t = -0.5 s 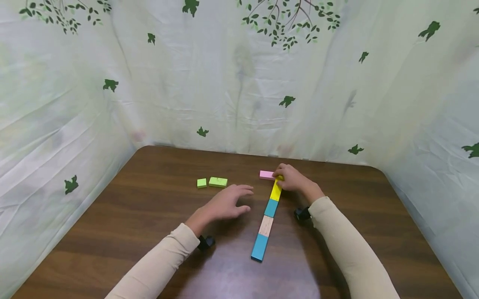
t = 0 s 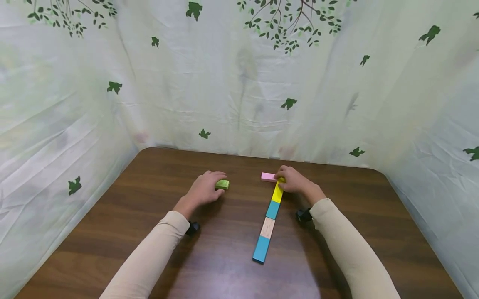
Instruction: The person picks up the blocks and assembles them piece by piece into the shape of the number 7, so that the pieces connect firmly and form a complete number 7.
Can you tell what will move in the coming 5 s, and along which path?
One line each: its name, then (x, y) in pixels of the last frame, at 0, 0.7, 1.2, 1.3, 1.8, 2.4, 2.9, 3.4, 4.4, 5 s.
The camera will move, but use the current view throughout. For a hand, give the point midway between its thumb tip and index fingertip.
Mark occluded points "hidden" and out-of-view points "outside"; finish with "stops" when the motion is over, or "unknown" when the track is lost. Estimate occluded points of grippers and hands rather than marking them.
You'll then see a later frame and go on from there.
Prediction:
long green block: (220, 184) (221, 184) (221, 183) (221, 184) (222, 181) (239, 178) (247, 177) (250, 175) (254, 175) (254, 174)
left hand: (219, 184) (217, 183) (217, 184) (217, 183) (218, 181) (234, 177) (240, 177) (240, 175) (244, 173) (243, 171)

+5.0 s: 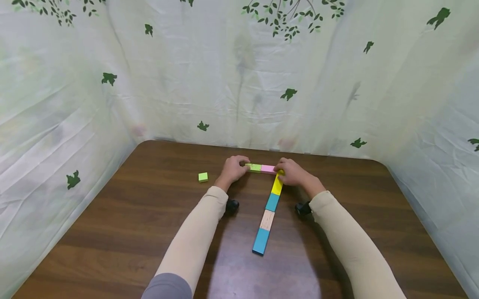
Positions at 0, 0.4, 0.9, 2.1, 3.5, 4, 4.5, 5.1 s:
small green square block: (203, 177) (203, 177) (203, 177) (203, 177) (232, 166) (235, 167) (238, 167) (240, 166)
left hand: (242, 164) (222, 165) (197, 173) (197, 177) (225, 166) (228, 166) (231, 166) (233, 166)

